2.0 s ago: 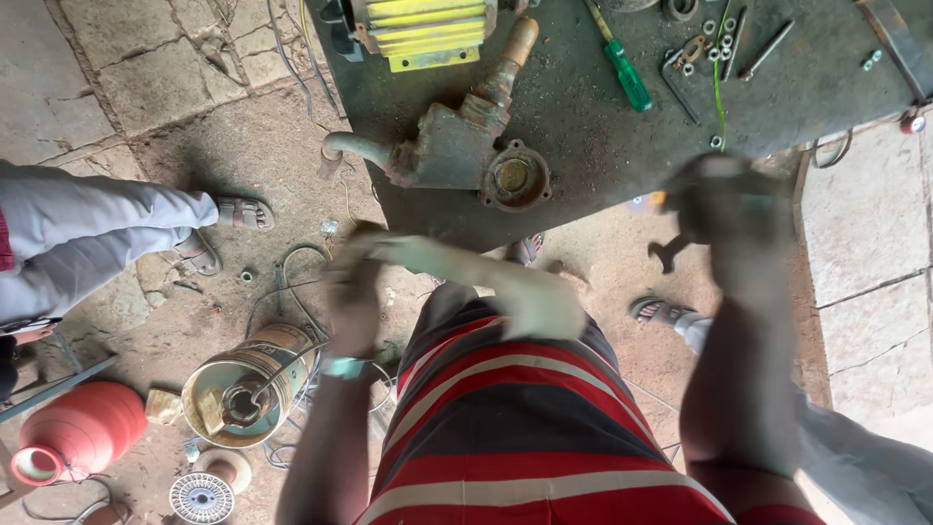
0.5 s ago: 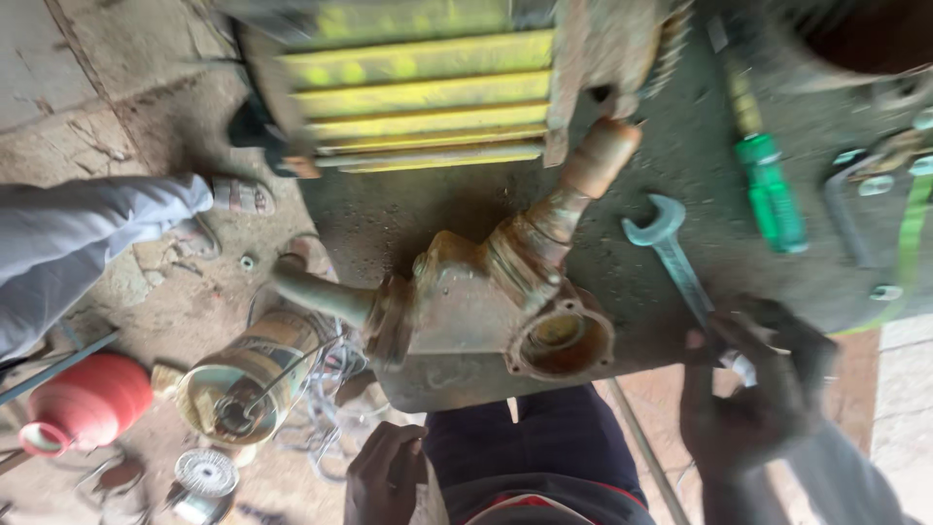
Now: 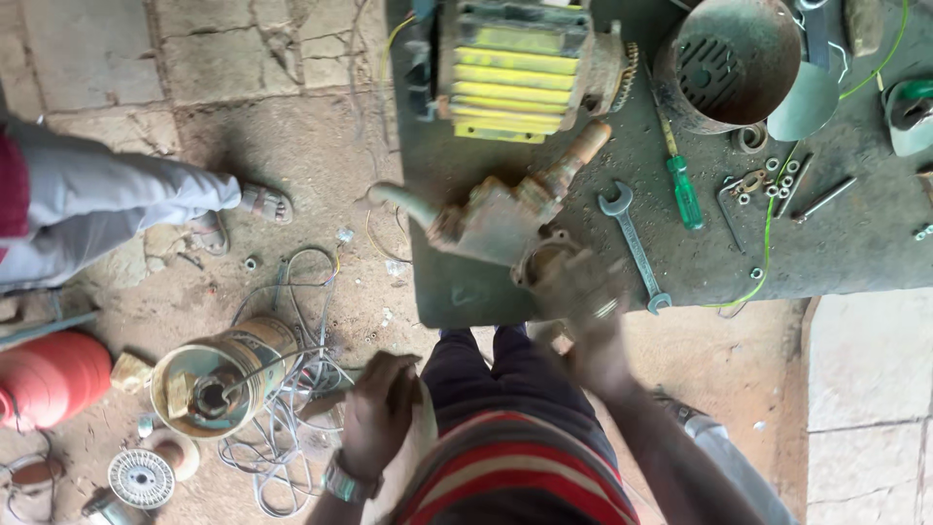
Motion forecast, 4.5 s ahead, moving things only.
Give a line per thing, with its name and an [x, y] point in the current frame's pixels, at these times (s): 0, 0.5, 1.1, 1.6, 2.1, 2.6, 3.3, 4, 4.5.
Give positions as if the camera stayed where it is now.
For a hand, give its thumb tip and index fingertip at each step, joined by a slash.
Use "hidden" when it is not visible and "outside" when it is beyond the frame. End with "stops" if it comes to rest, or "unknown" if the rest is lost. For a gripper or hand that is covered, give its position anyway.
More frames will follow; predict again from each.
pale green gasket sheet: [420, 430] [410, 414] [423, 441] [502, 395] [491, 377] [478, 371] [462, 380] [444, 380] [434, 362]
green-handled screwdriver: [675, 157] [675, 157] [678, 150] [610, 332] [602, 336] [593, 344] [595, 339] [636, 298] [647, 274]
left hand: [410, 372]/[414, 361] [403, 351]/[409, 340] [443, 341]/[461, 325] [552, 306]/[516, 231] [554, 302]/[544, 228] [547, 302]/[545, 227] [546, 302]/[546, 225] [544, 301]/[546, 223] [527, 288]/[557, 224]
right hand: [522, 321]/[531, 278] [523, 316]/[542, 261] [681, 176]/[698, 138] [620, 367]/[609, 323] [602, 371]/[603, 331] [587, 375]/[594, 336] [592, 364]/[596, 331] [642, 319]/[637, 298] [657, 289]/[643, 274]

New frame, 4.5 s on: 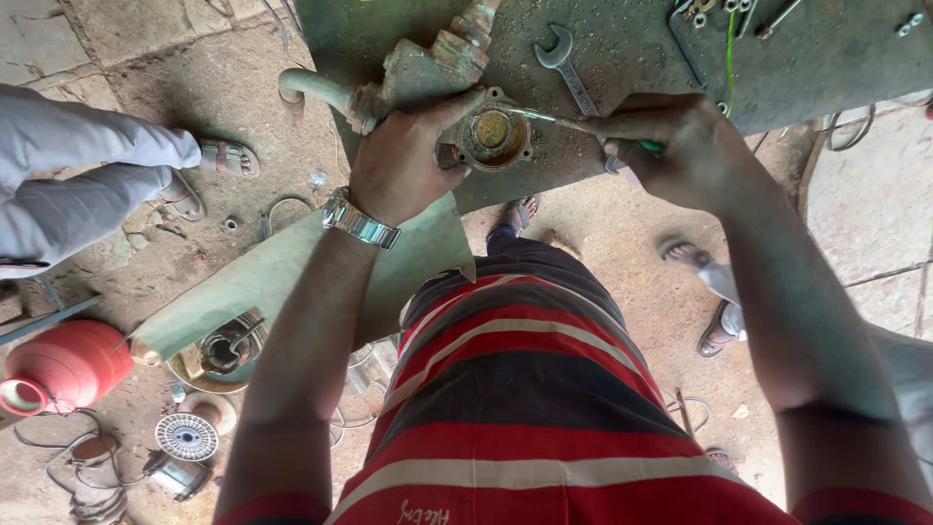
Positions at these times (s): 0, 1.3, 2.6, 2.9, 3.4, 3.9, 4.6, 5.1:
pale green gasket sheet: [382, 262] [314, 240] [334, 249] [337, 247] [331, 254] [329, 248] [318, 256] [336, 245]
green-handled screwdriver: [598, 131] [495, 218] [567, 171] [582, 168] [611, 162] [605, 188] [587, 195] [618, 205]
rusty pump housing with pipes: [423, 82] [429, 99] [428, 102] [423, 94] [424, 99] [428, 101] [424, 105] [418, 119]
left hand: [471, 170]/[486, 85] [398, 137]/[381, 69] [402, 132]/[380, 66] [407, 132]/[384, 64] [407, 134]/[383, 65] [406, 138]/[383, 69] stops
right hand: [610, 146]/[592, 131] [489, 191]/[498, 148] [549, 192]/[522, 176] [596, 117]/[591, 116] [573, 148]/[526, 118] [565, 156]/[542, 128] [556, 176]/[532, 136] [570, 187]/[579, 168]

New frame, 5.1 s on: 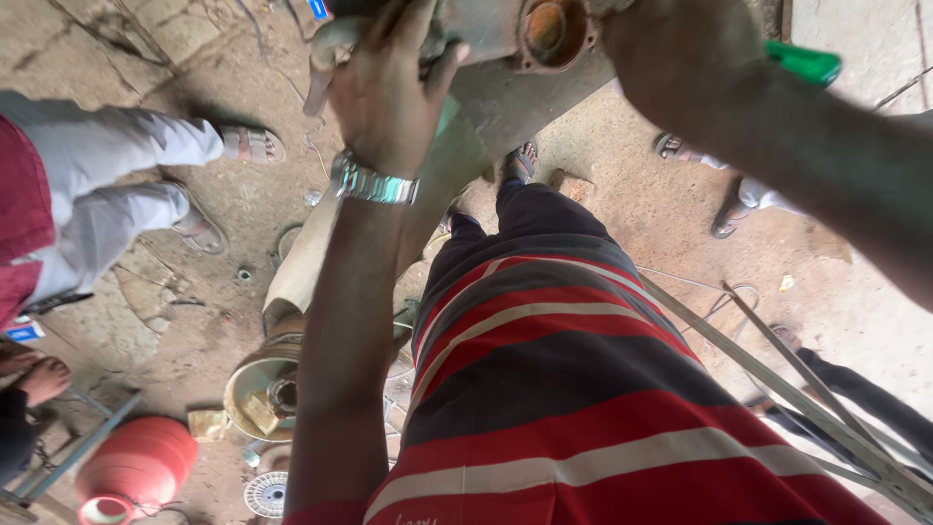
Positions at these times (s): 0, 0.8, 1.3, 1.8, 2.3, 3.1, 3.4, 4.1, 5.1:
green-handled screwdriver: [714, 38] [699, 51] [724, 51] [667, 37] [622, 25] [654, 68] [631, 86] [601, 101] [577, 118]
left hand: [464, 47]/outside [467, 49]/outside [465, 45]/outside [463, 50]/outside [460, 57]/outside [457, 60]/outside [452, 62]/outside [450, 63]/outside [445, 70]/[410, 3]
right hand: [645, 48]/[646, 28] [630, 53]/[633, 41] [638, 79]/[612, 58] [652, 46]/[631, 30] [644, 35]/[616, 33] [603, 81]/[567, 72] [588, 92]/[553, 67] [575, 100]/[543, 60] [563, 128]/[541, 65]

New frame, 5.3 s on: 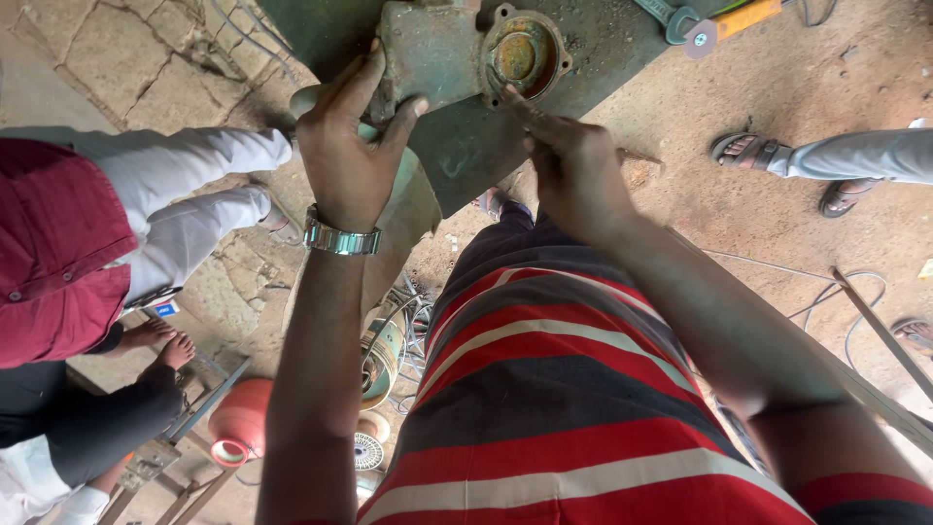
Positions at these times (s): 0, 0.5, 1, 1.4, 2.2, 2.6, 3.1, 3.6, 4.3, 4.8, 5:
green-handled screwdriver: [554, 146] [537, 165] [554, 166] [540, 173] [529, 153] [532, 176] [526, 161] [593, 139] [632, 81] outside outside
left hand: [424, 104]/[376, 46] [422, 98]/[380, 46] [420, 106]/[377, 48] [422, 110]/[367, 43] [417, 108]/[371, 54] [416, 109]/[371, 55] [417, 111]/[369, 57] [422, 105]/[374, 58] [426, 110]/[382, 18] [427, 115]/[379, 11] [428, 114]/[384, 16]
right hand: [530, 145]/[508, 91] [527, 144]/[507, 92] [552, 177]/[526, 114] [529, 171]/[511, 105] [520, 151]/[505, 81] [517, 145]/[503, 83] [518, 140]/[504, 72] [585, 143]/[568, 77] [609, 82]/[571, 50] [637, 50]/[552, 33] [632, 43]/[547, 36]

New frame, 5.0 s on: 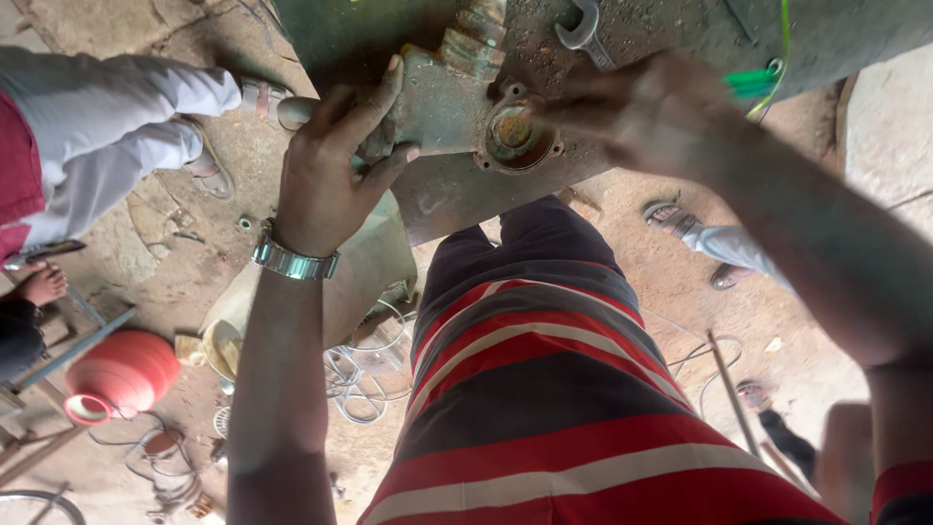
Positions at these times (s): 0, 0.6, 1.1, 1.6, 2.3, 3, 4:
pale green gasket sheet: [350, 277] [385, 261] [368, 334] [480, 290] [500, 195] [580, 176] [595, 167]
green-handled screwdriver: [649, 99] [711, 106] [726, 106] [733, 3] stops
left hand: [414, 157]/[397, 67] [386, 182]/[335, 115] [340, 258]/[299, 228] [411, 194]/[393, 193] [398, 108]/[401, 137] [493, 168]/[481, 155] [483, 153]/[481, 133]
right hand: [604, 142]/[536, 112] [708, 123]/[702, 91] [724, 106]/[720, 50] [573, 232]/[557, 159] [529, 185]/[528, 134] [588, 123]/[594, 111] [629, 72]/[650, 47]

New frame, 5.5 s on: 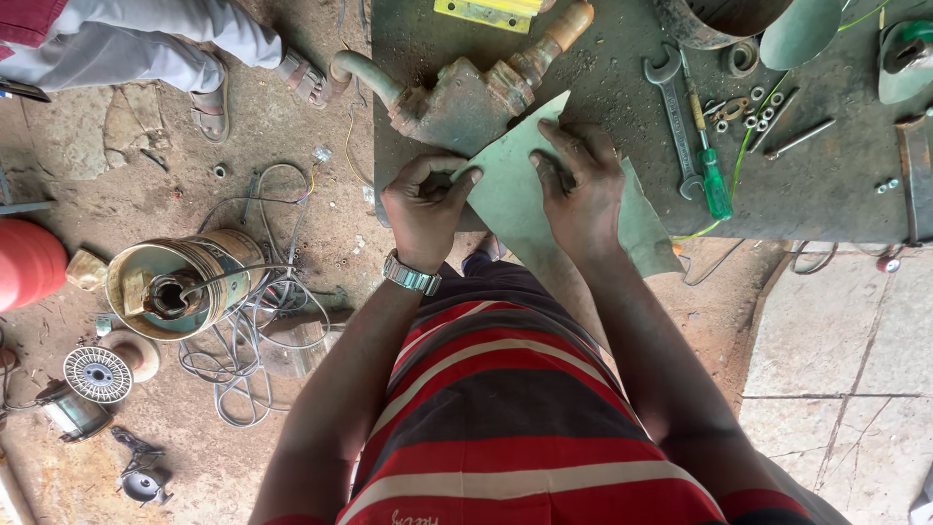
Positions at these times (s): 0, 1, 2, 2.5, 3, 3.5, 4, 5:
pale green gasket sheet: [561, 211] [562, 219] [560, 235] [570, 237] [567, 228] [564, 224] [565, 208] [570, 217]
left hand: [476, 172]/[463, 162] [509, 202]/[551, 148] [509, 202]/[535, 149] [513, 208]/[539, 145] [499, 212]/[534, 149] [499, 216]/[533, 149] [507, 213]/[535, 146] [512, 215]/[536, 145]
right hand: [534, 158]/[542, 125] [557, 184]/[566, 154] [578, 161]/[576, 146] outside outside outside outside outside

